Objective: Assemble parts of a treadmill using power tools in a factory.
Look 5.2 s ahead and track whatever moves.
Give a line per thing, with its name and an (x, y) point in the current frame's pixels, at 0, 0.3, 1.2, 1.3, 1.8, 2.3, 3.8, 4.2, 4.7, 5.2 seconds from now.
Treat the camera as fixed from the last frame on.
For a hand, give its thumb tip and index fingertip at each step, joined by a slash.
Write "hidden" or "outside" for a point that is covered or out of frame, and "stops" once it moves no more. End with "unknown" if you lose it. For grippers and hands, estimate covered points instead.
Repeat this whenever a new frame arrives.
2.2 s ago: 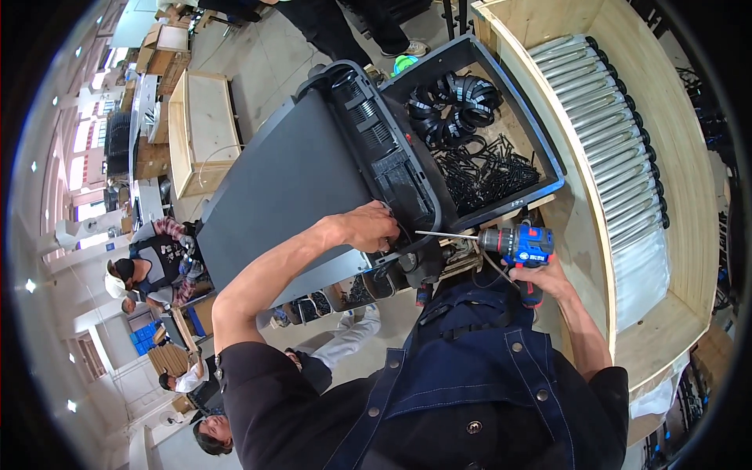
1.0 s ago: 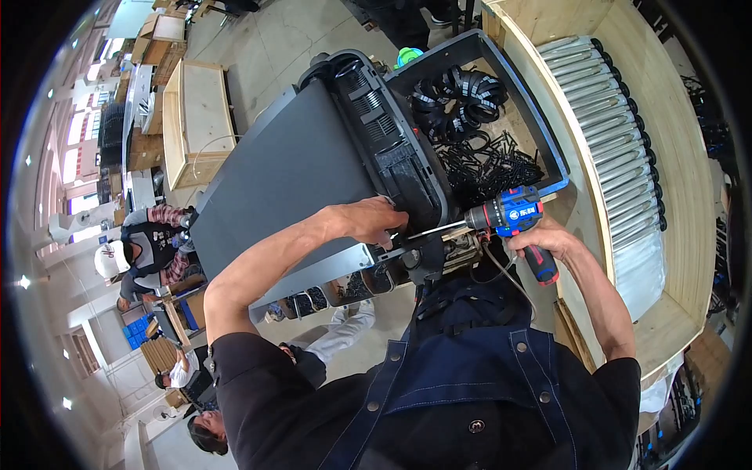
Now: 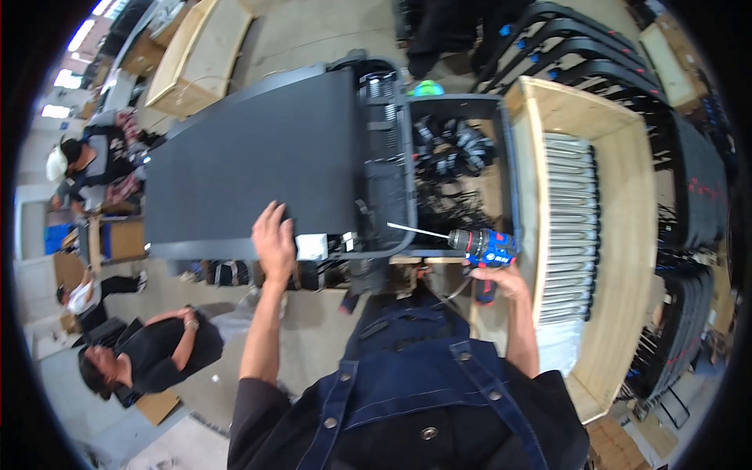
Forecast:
blue cordless drill with long bit: (488, 249) (528, 230) (526, 223) stops
black treadmill deck: (273, 164) (273, 164) (273, 164) (273, 164) (273, 164) (263, 183) (251, 167) (207, 235) (264, 116) (312, 170)
left hand: (288, 222)/(281, 207) (286, 221)/(279, 206) (303, 237)/(292, 216) (290, 247)/(281, 226) (192, 226)/(188, 215) (196, 237)/(190, 224) (199, 248)/(194, 233) (130, 306)/(119, 300) (88, 156)/(88, 140) (214, 104)/(212, 111)
right hand: (476, 274)/(477, 249) (504, 237)/(515, 231) (454, 265)/(465, 256) (378, 281)/(387, 267) (319, 254)/(319, 251) (311, 259)/(306, 256) (299, 229)/(292, 221) (235, 312)/(231, 305) (294, 176)/(287, 170) (315, 248)/(310, 241)

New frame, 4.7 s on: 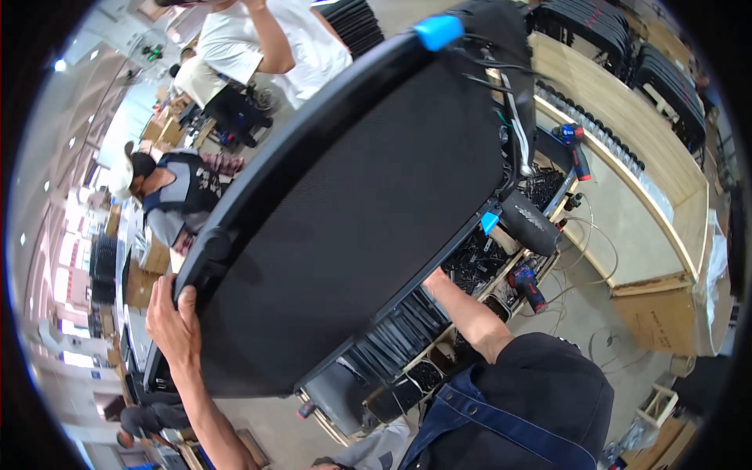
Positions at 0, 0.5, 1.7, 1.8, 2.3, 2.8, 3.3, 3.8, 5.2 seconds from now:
black treadmill deck: (353, 217) (413, 245) (398, 271) (396, 276) (406, 266) stops
blue and red cordless drill with short bit: (524, 281) (524, 281) (524, 281) (524, 281) (521, 279) (545, 284) (549, 290) (549, 278) (570, 230)
small black L-shaped bracket: hidden hidden (411, 252) (411, 252) (411, 252) (411, 252) (411, 252) (411, 252) (455, 248)
small black screw: hidden hidden hidden hidden hidden hidden hidden (505, 312) (514, 228)
left hand: (190, 281)/(172, 275) (289, 238)/(286, 251) (390, 381)/(381, 373) (391, 383)/(381, 375) (480, 356)/(477, 352) (495, 325)/(492, 323) (489, 325)/(484, 323) (493, 319)/(491, 312) (453, 251)/(445, 254)
right hand: (418, 246)/(407, 246) (480, 285)/(471, 285) (492, 250)/(492, 248) (494, 253)/(494, 254) (521, 298)/(532, 273) (561, 290)/(551, 283) (562, 299)/(553, 290) (560, 299)/(547, 288) (569, 257)/(559, 242)

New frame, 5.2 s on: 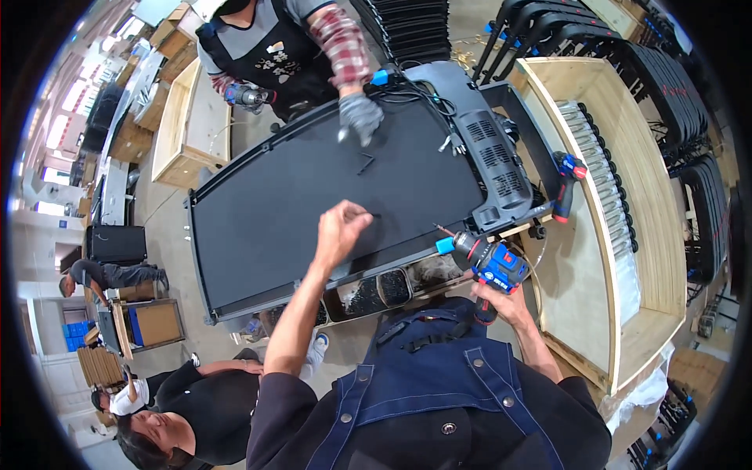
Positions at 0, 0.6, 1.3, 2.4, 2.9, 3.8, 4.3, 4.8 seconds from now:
blue and red cordless drill with short bit: (495, 263) (503, 263) (467, 229) (445, 236) (453, 242) (457, 293) (448, 292) (456, 287)
small black L-shaped bracket: (371, 215) (418, 236) (428, 235) hidden (424, 240) stops
small black screw: (437, 227) (451, 234) hidden hidden hidden hidden hidden hidden
left hand: (369, 217)/(364, 215) (417, 238)/(413, 238) (422, 231)/(416, 229) (418, 240)/(418, 237) (407, 292)/(406, 287) (395, 293)/(394, 285) (386, 300)/(391, 291) (390, 288)/(400, 283)
right hand: (476, 288)/(476, 267) (489, 288)/(488, 265) (488, 250)/(483, 233) (475, 238)/(467, 227) (484, 241)/(468, 227) (462, 317)/(460, 298) (451, 316)/(448, 298) (454, 313)/(451, 297)

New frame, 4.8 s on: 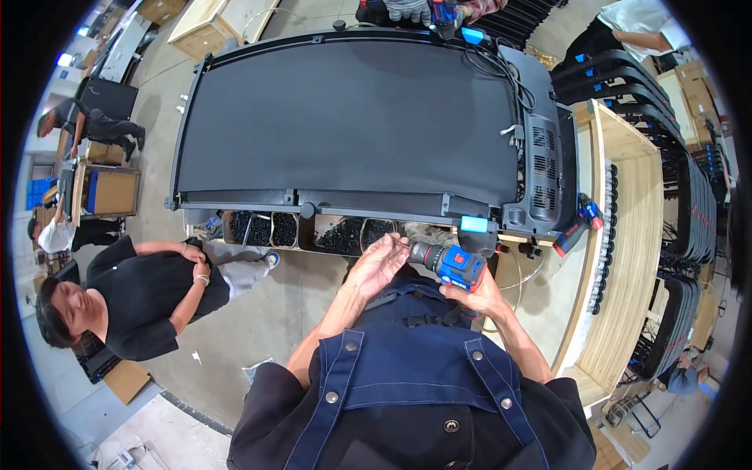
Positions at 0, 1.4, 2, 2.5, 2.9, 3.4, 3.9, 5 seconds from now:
black treadmill deck: (358, 129) (358, 129) (358, 129) (358, 129) (358, 129) (358, 129) (332, 122) (212, 191)
blue and red cordless drill with short bit: (457, 266) (489, 233) (491, 230) (492, 227) (433, 272) (428, 241) hidden hidden
left hand: (387, 237)/(397, 237) (451, 224)/(465, 235) (486, 225)/(479, 198) (499, 221)/(496, 202) (305, 204)/(299, 197) (317, 223)/(312, 194) (297, 209)/(304, 191) (85, 268)/(69, 231)
right hand: (443, 291)/(445, 273) (492, 259)/(497, 243) (498, 253)/(501, 239) (495, 244)/(496, 236) (442, 300)/(442, 276) (418, 257)/(435, 247) (371, 191)/(354, 194) (300, 135)/(277, 131)

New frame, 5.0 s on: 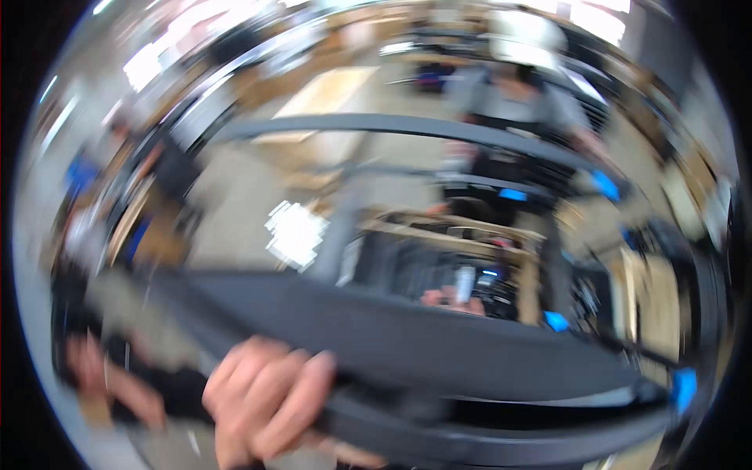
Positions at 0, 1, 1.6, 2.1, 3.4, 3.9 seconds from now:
black treadmill deck: (435, 364) (142, 260) (141, 242) (128, 248) (121, 236) (131, 239)
left hand: (340, 439)/(303, 389) (64, 323)/(56, 286) (85, 242)/(97, 243) (103, 270)/(108, 269) (116, 276)/(120, 276) (171, 302)/(175, 306)
right hand: (439, 309)/(411, 300) (204, 307)/(198, 317) (154, 243)/(150, 256) (146, 211)/(143, 222) (169, 272)/(171, 276) (188, 345)/(193, 351)

